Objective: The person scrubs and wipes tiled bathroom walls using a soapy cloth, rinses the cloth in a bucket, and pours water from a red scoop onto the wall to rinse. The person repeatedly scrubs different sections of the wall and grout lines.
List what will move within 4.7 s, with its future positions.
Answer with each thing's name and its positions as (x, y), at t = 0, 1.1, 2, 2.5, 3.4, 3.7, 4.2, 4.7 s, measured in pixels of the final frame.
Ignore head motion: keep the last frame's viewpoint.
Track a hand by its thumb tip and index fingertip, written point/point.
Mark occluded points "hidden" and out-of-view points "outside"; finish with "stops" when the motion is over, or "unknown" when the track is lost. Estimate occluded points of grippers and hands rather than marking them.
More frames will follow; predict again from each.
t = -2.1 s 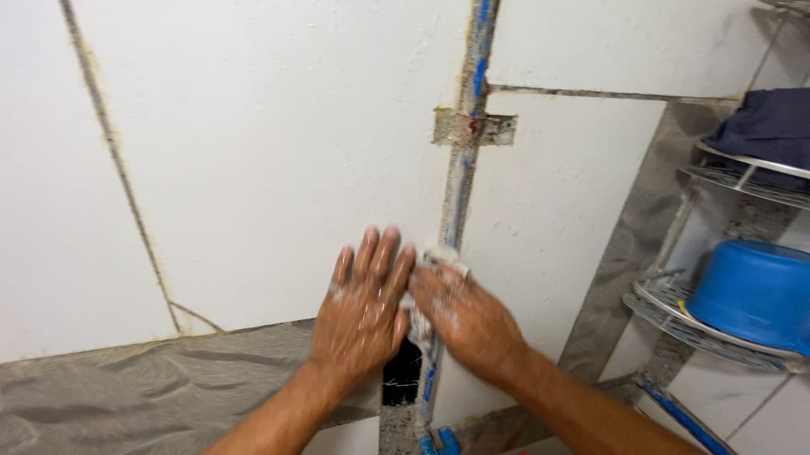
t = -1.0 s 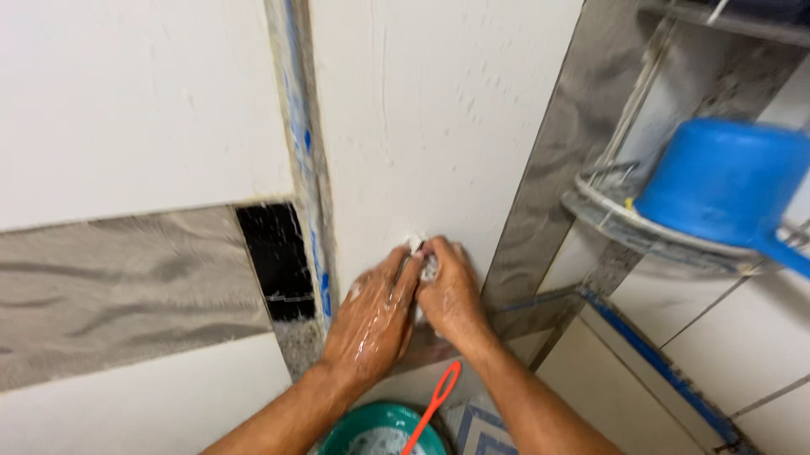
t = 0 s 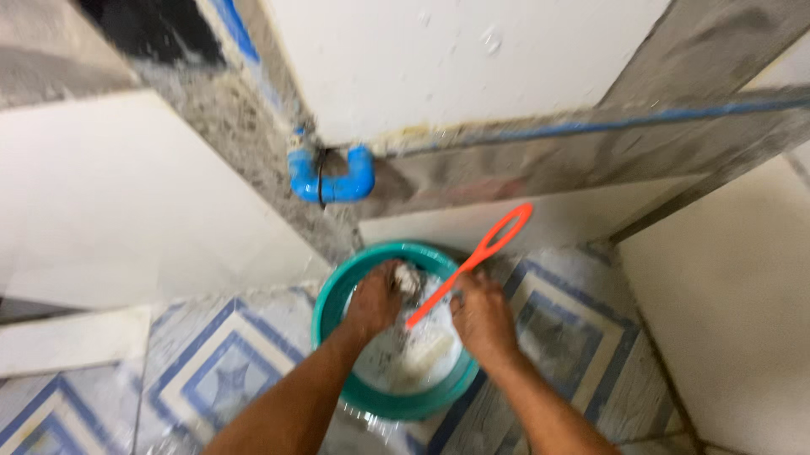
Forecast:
white soapy cloth: (406, 281) (558, 288) (622, 308) hidden hidden hidden hidden hidden
teal plastic basin: (399, 331) (518, 331) (527, 327) (551, 310) stops
left hand: (404, 289)/(398, 262) (551, 284)/(548, 259) (629, 318)/(620, 303) outside unknown
right hand: (455, 291)/(458, 274) (611, 317)/(622, 306) (723, 376)/(739, 380) outside unknown

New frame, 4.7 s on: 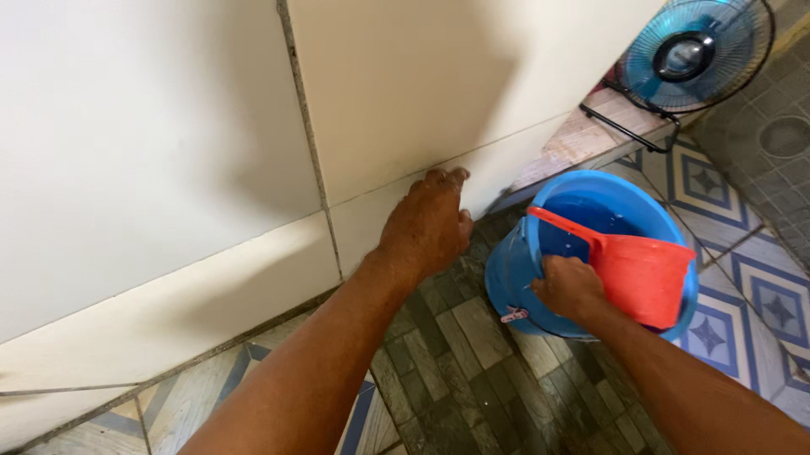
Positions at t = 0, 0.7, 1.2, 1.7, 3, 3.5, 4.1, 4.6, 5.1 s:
red plastic water scoop: (642, 277) (642, 277) (659, 208) (594, 241) hidden hidden hidden hidden hidden
left hand: (461, 215)/(459, 176) (495, 211)/(492, 172) (488, 184)/(487, 145) (459, 188)/(456, 147) (282, 253)/(274, 211) unknown
right hand: (533, 284)/(547, 276) (611, 215)/(614, 226) (585, 250)/(581, 230) (571, 256)/(573, 260) (500, 261)/(515, 253) (327, 242)/(334, 204) unknown

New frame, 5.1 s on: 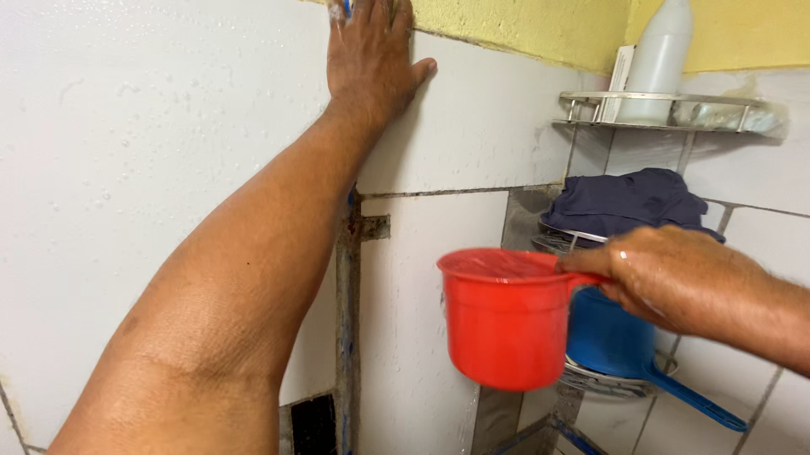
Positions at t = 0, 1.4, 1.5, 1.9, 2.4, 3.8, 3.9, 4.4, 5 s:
red plastic water scoop: (506, 316) (548, 228) (543, 271) (548, 322) (554, 332) (346, 146) (338, 153) (440, 363) (170, 172)
left hand: (436, 61)/outside (462, 156)/(474, 89) (463, 188)/(477, 129) (470, 211)/(476, 161) (448, 201)/(451, 143) (269, 134)/(244, 83) (275, 170)/(253, 103) (204, 383)/(209, 311) (103, 124)/(31, 84)
right hand: (598, 288)/(562, 264) (632, 186)/(604, 181) (612, 235)/(582, 226) (627, 283)/(585, 270) (608, 260)/(567, 278) (463, 178)/(430, 182) (444, 165)/(409, 167) (469, 277)/(437, 288) (289, 131)/(256, 128)

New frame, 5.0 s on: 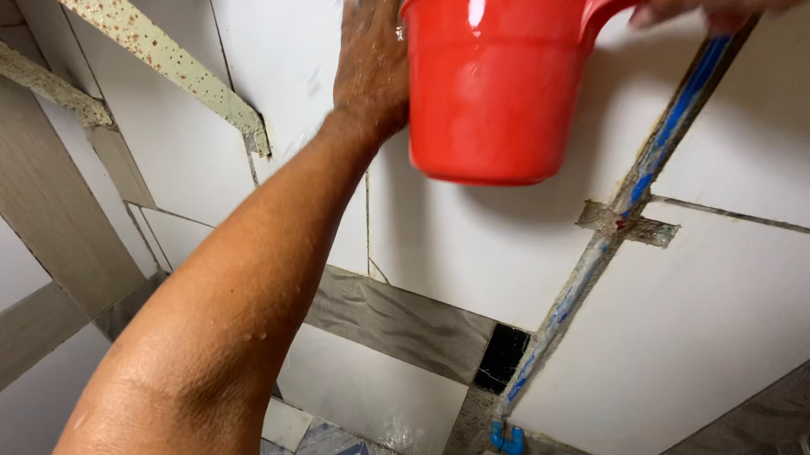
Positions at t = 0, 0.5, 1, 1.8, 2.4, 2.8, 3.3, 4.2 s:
red plastic water scoop: (494, 88) (546, 352) (376, 92) (487, 345) (518, 305) (551, 397) outside outside
left hand: (464, 41)/outside (379, 244)/(344, 202) unknown
right hand: (631, 65)/(595, 52) (628, 280)/(591, 279) (517, 64)/(509, 66) (565, 298)/(549, 297) (611, 281)/(593, 269) (654, 413)/(624, 371) outside outside

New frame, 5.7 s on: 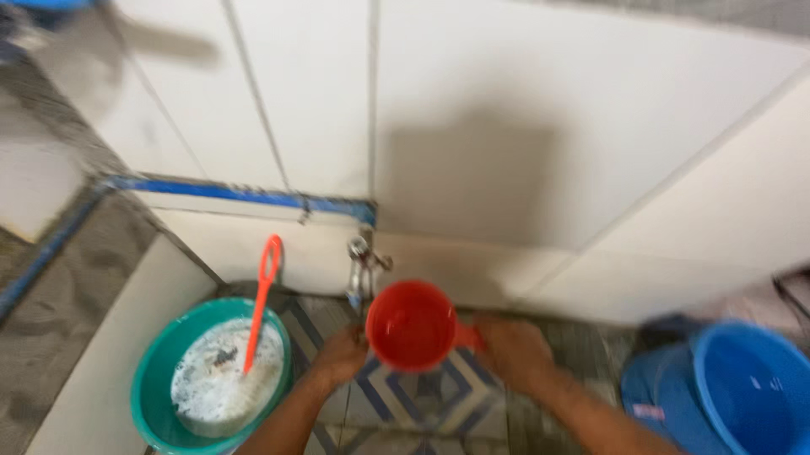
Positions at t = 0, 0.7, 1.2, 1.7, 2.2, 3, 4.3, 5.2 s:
orange long-handled brush: (262, 301) (262, 301) (262, 301) (262, 301) (262, 301) (281, 302) hidden hidden
red plastic water scoop: (411, 326) (690, 267) (781, 343) hidden hidden hidden hidden hidden
left hand: (367, 342)/(360, 332) (586, 237)/(586, 202) (549, 266)/(548, 235) (380, 337)/(384, 334) (188, 358)/(170, 341) (195, 342)/(184, 331) unknown
right hand: (476, 359)/(480, 338) (737, 336)/(756, 328) (788, 390)/(807, 406) unknown

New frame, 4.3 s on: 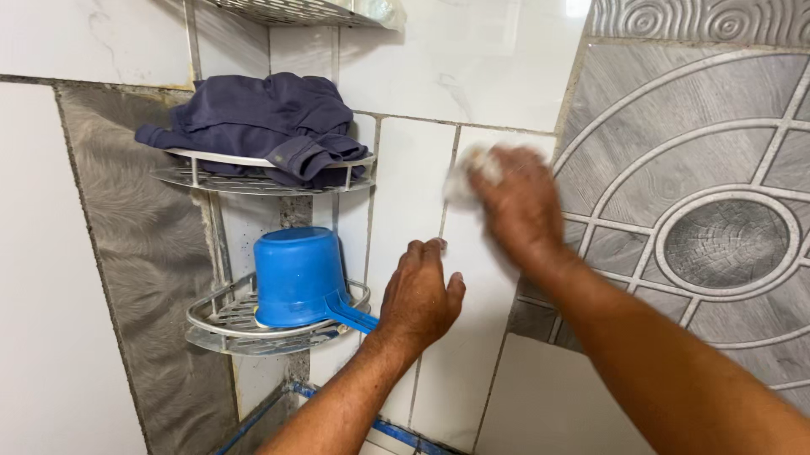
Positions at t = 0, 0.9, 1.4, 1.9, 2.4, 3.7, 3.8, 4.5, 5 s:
white soapy cloth: (471, 173) (516, 163) (522, 154) (497, 125) (539, 136) (346, 110) (365, 121) (493, 275) (454, 226)
left hand: (456, 280)/(439, 244) (494, 173)/(497, 143) (508, 150)/(499, 131) (489, 139)/(481, 125) (447, 193)/(416, 97) (427, 201)/(384, 151) (426, 214)/(389, 160) (405, 255)/(409, 191) (392, 263)/(423, 207)
right hand: (483, 193)/(464, 175) (521, 198)/(508, 157) (538, 172)/(539, 142) (505, 158)/(509, 129) (580, 162)/(580, 119) (377, 135)/(354, 117) (396, 138)/(379, 119) (519, 287)/(506, 262) (477, 246)/(459, 232)

